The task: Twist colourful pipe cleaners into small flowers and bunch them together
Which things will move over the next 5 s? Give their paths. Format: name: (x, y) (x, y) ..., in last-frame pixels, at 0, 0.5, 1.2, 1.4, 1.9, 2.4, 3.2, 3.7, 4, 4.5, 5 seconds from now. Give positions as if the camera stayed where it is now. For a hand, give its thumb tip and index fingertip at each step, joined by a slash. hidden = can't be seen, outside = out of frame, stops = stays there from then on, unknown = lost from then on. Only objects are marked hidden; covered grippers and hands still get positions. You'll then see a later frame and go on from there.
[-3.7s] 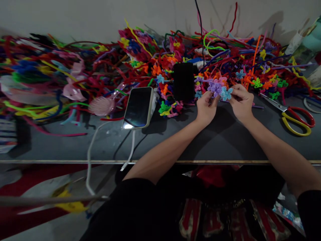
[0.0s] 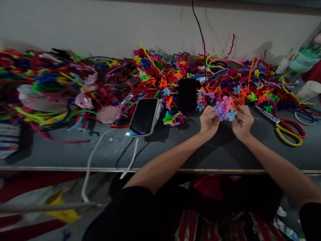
bunch of pipe cleaner flowers: (226, 108) (218, 105) (222, 105) (222, 104) (222, 112) (220, 124) (217, 100) (215, 97) (213, 96) stops
lime green pipe cleaner flower: (253, 97) (253, 97) (253, 97) (253, 97) (253, 97) (253, 97) (253, 97) (253, 97) (253, 97) (252, 105) (250, 112)
left hand: (222, 111)/(215, 122) (221, 110)/(220, 116) (225, 109)/(223, 112) (226, 111)/(224, 114) (226, 118)/(224, 117) (228, 133)/(228, 126) (224, 105)/(216, 110) (222, 102)/(217, 108) (219, 102)/(217, 104) (218, 101)/(217, 106) (216, 99)/(216, 103)
right hand: (230, 112)/(228, 118) (224, 116)/(220, 113) (221, 113)/(217, 116) (222, 115)/(221, 122) (227, 121)/(224, 127) (224, 133)/(222, 137) (295, 101)/(296, 99) (291, 77)/(292, 74) (267, 98)/(259, 91) (256, 103)/(254, 104) (269, 70)/(271, 70)

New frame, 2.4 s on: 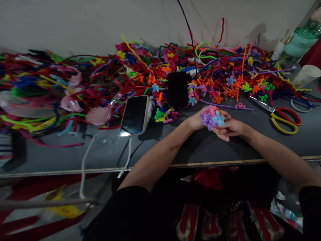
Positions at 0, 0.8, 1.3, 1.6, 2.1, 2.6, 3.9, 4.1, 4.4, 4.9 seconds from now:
bunch of pipe cleaner flowers: (212, 118) (209, 93) (206, 90) (204, 89) stops
long purple pipe cleaner: hidden hidden hidden hidden hidden hidden hidden (266, 47) (258, 81) (246, 91)
lime green pipe cleaner flower: (247, 87) (247, 87) (247, 87) (247, 87) (246, 95) (245, 104) stops
left hand: (221, 127)/(221, 119) (216, 98)/(208, 104) (214, 95)/(210, 101) (211, 95)/(209, 98) (210, 94)/(209, 99) (208, 92)/(208, 96) stops
right hand: (216, 126)/(215, 131) (291, 89)/(292, 87) (285, 62)/(287, 59) (261, 87)/(253, 80) (251, 93)/(249, 94) (264, 57)/(266, 57) unknown

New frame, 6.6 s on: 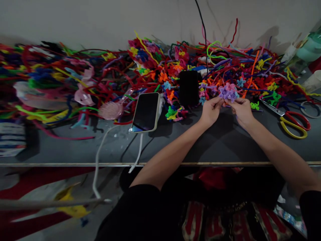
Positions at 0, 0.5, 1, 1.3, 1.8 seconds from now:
bunch of pipe cleaner flowers: (229, 92) (232, 94) (233, 94) (232, 98) (234, 109)
long purple pipe cleaner: (240, 111) (246, 129) (247, 130) (247, 130) (256, 130)
left hand: (227, 98)/(225, 108) (231, 100)/(228, 106) (228, 96)/(225, 106) (229, 103)/(226, 107) (231, 111)/(227, 112)
right hand: (223, 97)/(226, 104) (226, 102)/(230, 106) (226, 101)/(229, 104) (226, 105)/(230, 108) (230, 109)/(235, 109)

